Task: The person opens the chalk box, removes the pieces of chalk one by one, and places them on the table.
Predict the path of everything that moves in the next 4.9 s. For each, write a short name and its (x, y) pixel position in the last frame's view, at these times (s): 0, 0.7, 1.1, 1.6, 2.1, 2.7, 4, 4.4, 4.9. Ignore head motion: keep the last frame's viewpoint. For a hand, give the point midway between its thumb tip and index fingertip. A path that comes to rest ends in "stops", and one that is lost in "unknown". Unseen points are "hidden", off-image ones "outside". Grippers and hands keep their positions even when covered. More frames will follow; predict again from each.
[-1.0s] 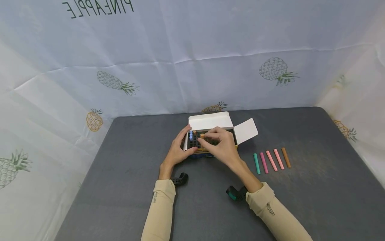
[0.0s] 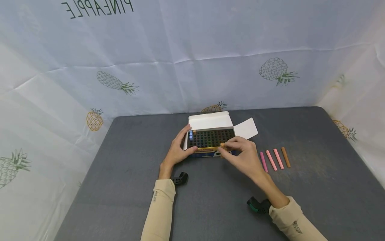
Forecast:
orange-brown chalk stick: (222, 147) (250, 150) (277, 149) (293, 153) (294, 156) stops
right hand: (220, 150) (250, 148) (279, 144) (296, 147) (297, 151) (296, 151) (294, 135) (277, 124) (245, 124)

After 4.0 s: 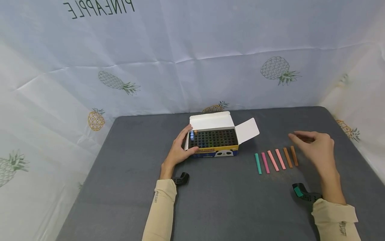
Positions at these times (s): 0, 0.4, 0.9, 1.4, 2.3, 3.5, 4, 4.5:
right hand: (296, 135) (279, 124) (246, 123) (217, 129) (195, 134) (195, 128) (194, 127) (192, 130)

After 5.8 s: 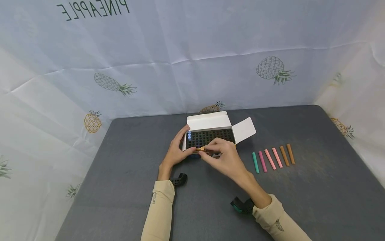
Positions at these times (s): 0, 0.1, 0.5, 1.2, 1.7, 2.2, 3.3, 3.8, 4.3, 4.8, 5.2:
orange-brown chalk stick: (202, 150) (203, 151) (215, 150) (250, 143) (276, 143) (300, 149) (298, 153) stops
right hand: (201, 154) (202, 155) (214, 153) (250, 142) (279, 139) (303, 145) (300, 147) (300, 147) (302, 137) (298, 122) (274, 118)

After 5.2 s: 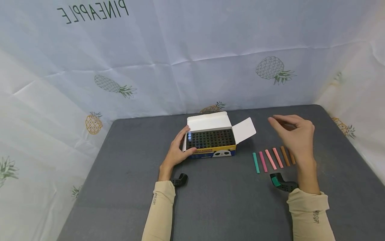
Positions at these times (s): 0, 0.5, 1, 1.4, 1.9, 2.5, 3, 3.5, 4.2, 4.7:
blue chalk stick: (190, 139) (190, 139) (190, 139) (190, 139) (189, 137) (189, 136) (187, 133) (189, 133) (196, 141) (206, 146)
right hand: (274, 119) (225, 123) (196, 132) (189, 136) (188, 139) (188, 137) (186, 134) (187, 133) (194, 142) (205, 146)

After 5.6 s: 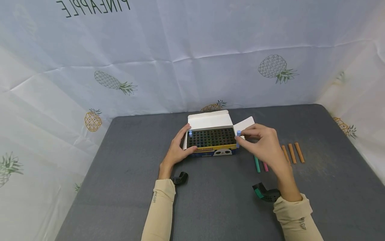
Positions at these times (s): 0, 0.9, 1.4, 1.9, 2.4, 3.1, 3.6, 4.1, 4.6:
blue chalk stick: (238, 139) (270, 133) (291, 133) (309, 143) (313, 152) (309, 151) stops
right hand: (239, 138) (273, 132) (296, 132) (314, 140) (319, 150) (311, 148) (312, 147) (310, 136) (290, 123)

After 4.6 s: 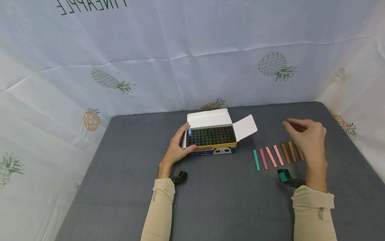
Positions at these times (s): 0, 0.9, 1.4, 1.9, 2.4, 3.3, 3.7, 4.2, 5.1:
blue chalk stick: (190, 133) (190, 133) (190, 133) (190, 133) (190, 133) (189, 131) (188, 128) (188, 127) (196, 141)
right hand: (290, 121) (249, 119) (229, 119) (208, 122) (194, 128) (188, 132) (187, 129) (186, 127) (194, 141)

